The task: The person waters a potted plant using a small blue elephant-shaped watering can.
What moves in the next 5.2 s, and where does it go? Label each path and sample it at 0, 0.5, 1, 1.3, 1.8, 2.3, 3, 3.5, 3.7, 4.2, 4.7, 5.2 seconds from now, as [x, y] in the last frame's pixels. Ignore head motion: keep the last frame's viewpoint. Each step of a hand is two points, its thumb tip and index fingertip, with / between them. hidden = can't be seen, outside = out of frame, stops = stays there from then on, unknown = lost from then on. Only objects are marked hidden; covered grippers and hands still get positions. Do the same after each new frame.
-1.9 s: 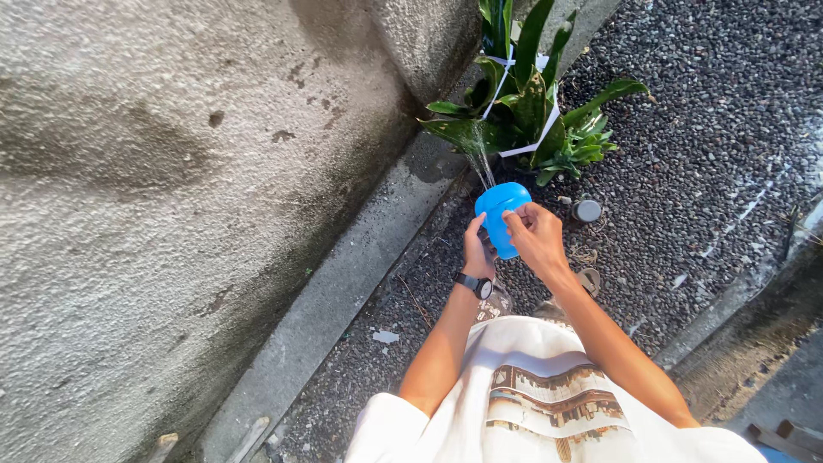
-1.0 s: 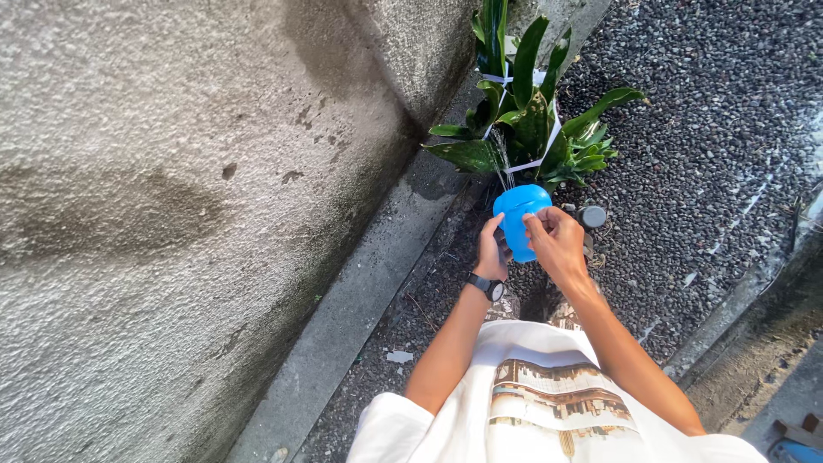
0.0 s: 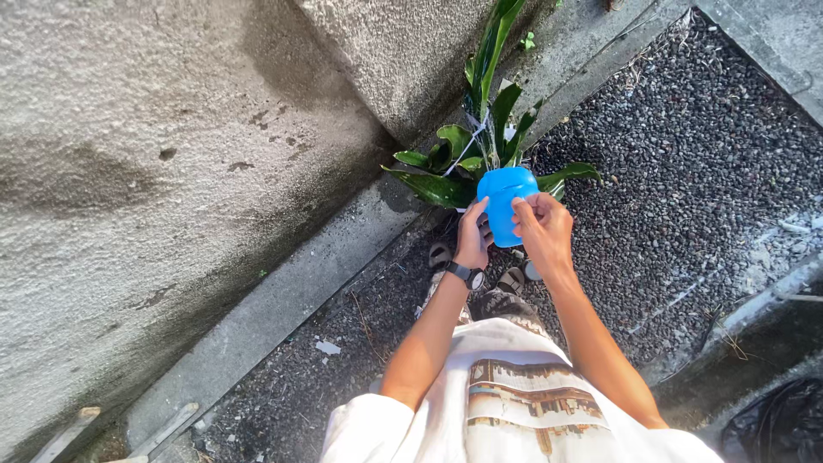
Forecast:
blue elephant-shaped watering can: [507, 203] [520, 86] [530, 0] [509, 74] [503, 161] [534, 230] [514, 271] [439, 292] [425, 303] [465, 335] [522, 373] [532, 362]
left hand: [484, 201]/[490, 197] [493, 102]/[499, 99] [499, 28]/[510, 29] [484, 94]/[487, 97] [480, 171]/[489, 171] [512, 234]/[518, 236] [490, 274]/[496, 270] [421, 293]/[432, 286] [409, 302]/[419, 296] [446, 329]/[456, 325] [500, 364]/[507, 361] [507, 353]/[512, 346]
right hand: [515, 200]/[516, 209] [537, 70]/[534, 85] outside/[535, 8] [520, 62]/[520, 77] [510, 154]/[512, 164] [546, 227]/[547, 237] [522, 277]/[525, 285] [439, 301]/[445, 307] [424, 313]/[430, 318] [468, 349]/[469, 357] [534, 385]/[533, 390] [544, 377]/[542, 383]

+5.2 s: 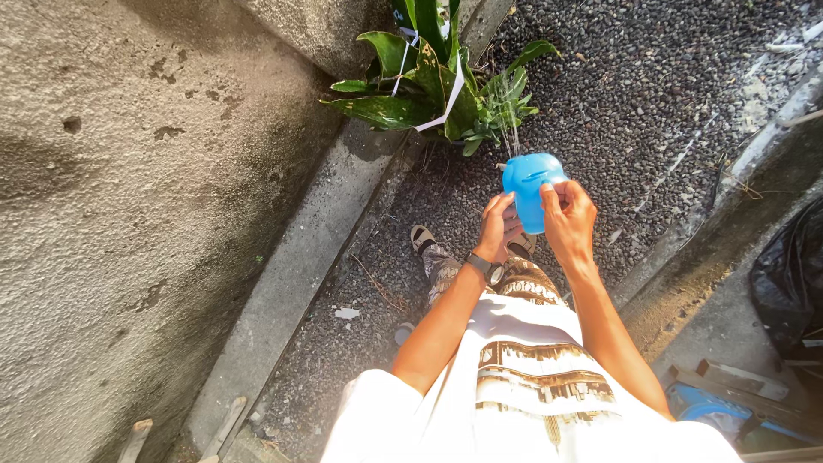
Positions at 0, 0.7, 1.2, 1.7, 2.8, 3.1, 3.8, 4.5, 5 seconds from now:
blue elephant-shaped watering can: [534, 189] [477, 194] [476, 198] [529, 215] [450, 169] [431, 155] [468, 153] [474, 222] [399, 175]
left hand: [509, 196]/[514, 194] [458, 201]/[465, 202] [457, 205]/[463, 207] [509, 218]/[513, 218] [414, 172]/[444, 173] [397, 157]/[428, 159] [430, 147]/[458, 152] [452, 218]/[472, 226] [382, 191]/[401, 192]
right hand: [545, 185]/[547, 196] [483, 191]/[486, 200] [483, 195]/[486, 204] [541, 211]/[543, 220] [448, 174]/[458, 183] [425, 162]/[436, 171] [468, 154]/[477, 166] [474, 220]/[482, 223] [384, 183]/[398, 184]

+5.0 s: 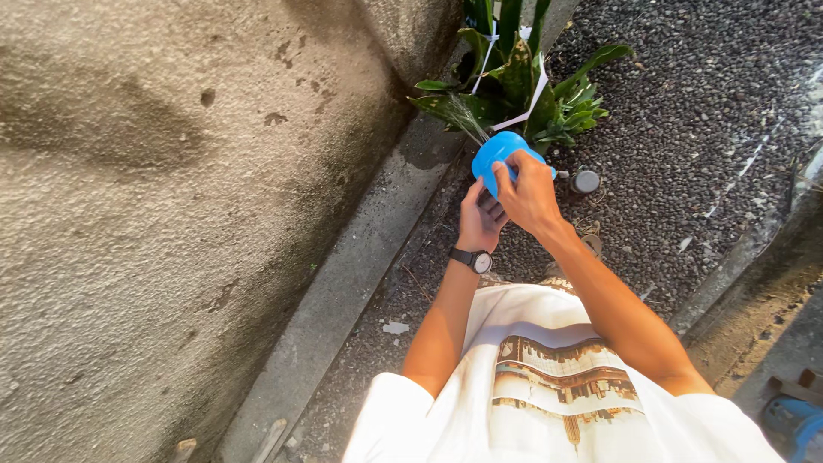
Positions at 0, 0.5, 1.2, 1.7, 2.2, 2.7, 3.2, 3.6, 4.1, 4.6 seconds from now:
blue elephant-shaped watering can: [503, 162] [547, 208] [617, 250] [645, 235] [627, 193] [587, 67] outside [583, 86] [654, 173] [680, 204]
left hand: [479, 180]/[495, 182] [522, 218]/[536, 223] [593, 248]/[593, 250] [624, 235]/[624, 236] [610, 194]/[609, 199] [569, 76]/[574, 79] outside [564, 95]/[564, 98] [632, 177]/[627, 180] [659, 210]/[649, 212]
right hand: [497, 166]/[508, 168] [547, 208]/[553, 215] [633, 251]/[637, 257] [665, 235]/[664, 243] [644, 188]/[646, 198] [600, 56]/[605, 69] outside [602, 76]/[605, 90] [676, 169]/[678, 179] [709, 199]/[707, 207]

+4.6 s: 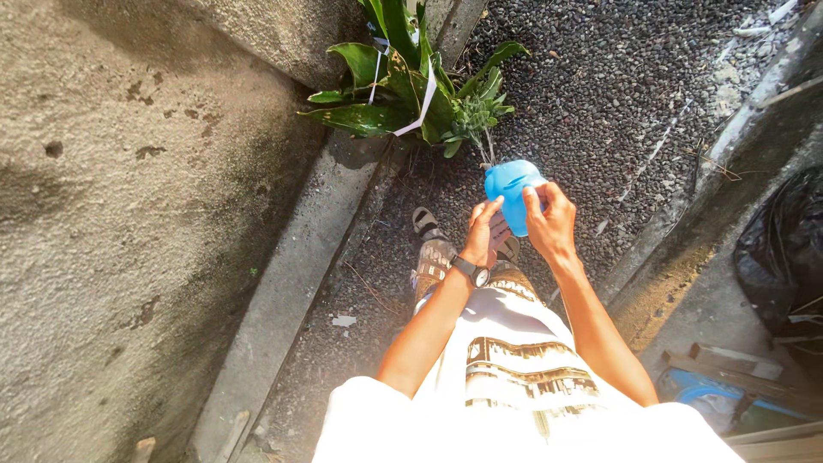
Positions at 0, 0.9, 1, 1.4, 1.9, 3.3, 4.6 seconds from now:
blue elephant-shaped watering can: [514, 193] [508, 111] [488, 82] outside outside [509, 42] outside
left hand: [499, 199]/[500, 200] [492, 123]/[496, 129] [472, 99]/[479, 103] outside outside [516, 73]/[513, 77] outside/[528, 1]
right hand: [528, 189]/[531, 195] [515, 100]/[523, 107] [492, 69]/[501, 77] outside outside [515, 20]/[519, 23] outside

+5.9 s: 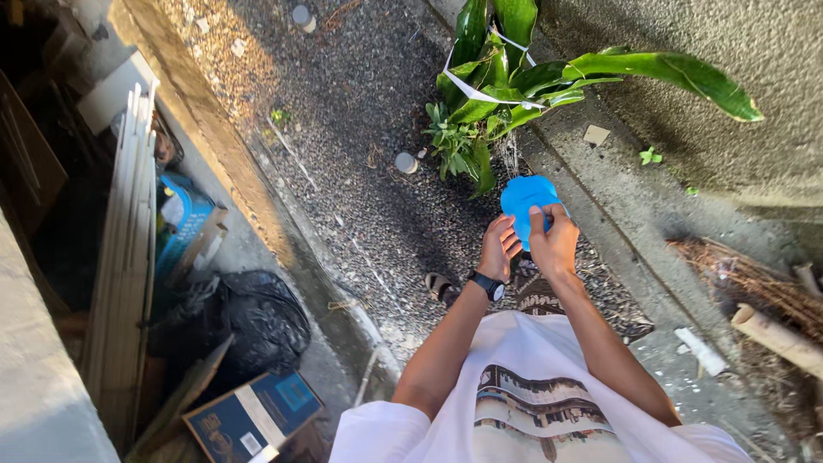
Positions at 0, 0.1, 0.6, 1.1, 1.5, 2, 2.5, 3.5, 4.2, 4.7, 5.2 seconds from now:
blue elephant-shaped watering can: [529, 208] [535, 213] [518, 234] [523, 229] [538, 225] [557, 198] [568, 170] [621, 135] [708, 168] [623, 137] [588, 111]
left hand: [508, 219]/[506, 214] [516, 222]/[515, 219] [503, 244]/[506, 239] [507, 242]/[511, 236] [522, 238]/[521, 231] [542, 212]/[538, 205] [553, 187]/[544, 182] [600, 154]/[582, 150] [674, 176]/[670, 170] [597, 153]/[588, 152] [566, 133]/[555, 128]
right hand: [535, 208]/[539, 214] [542, 214]/[545, 217] [524, 234]/[528, 239] [524, 231]/[530, 235] [541, 225]/[548, 228] [565, 194]/[572, 197] [580, 163]/[585, 168] [639, 130]/[642, 137] [730, 166]/[723, 182] [638, 131]/[641, 138] [604, 108]/[606, 116]

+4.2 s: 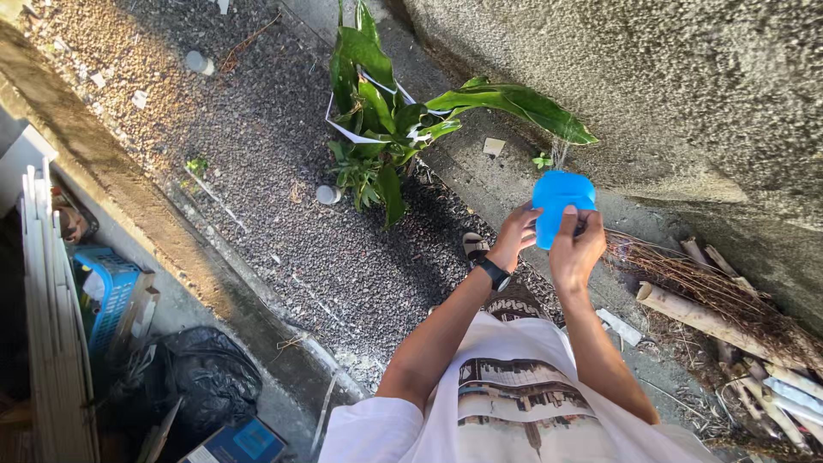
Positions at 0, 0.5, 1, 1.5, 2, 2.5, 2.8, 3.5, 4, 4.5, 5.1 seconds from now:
blue elephant-shaped watering can: [562, 205] [491, 177] [457, 154] [460, 230] [438, 244] [405, 244] [385, 220] [430, 202] [445, 205] [422, 180] [400, 211]
left hand: [539, 211]/[540, 202] [473, 192]/[471, 187] [443, 175]/[437, 166] [448, 246]/[443, 235] [429, 258]/[426, 247] [396, 257]/[400, 247] [377, 236]/[382, 225] [420, 220]/[421, 209] [433, 224]/[430, 213] [410, 202]/[414, 190] [379, 216]/[389, 215]
right hand: [572, 208]/[570, 220] [497, 176]/[503, 180] [465, 156]/[470, 161] [465, 234]/[472, 235] [441, 248]/[448, 250] [400, 248]/[409, 250] [380, 222]/[389, 223] [428, 201]/[438, 207] [450, 205]/[456, 211] [425, 182]/[432, 186] [406, 209]/[413, 215]

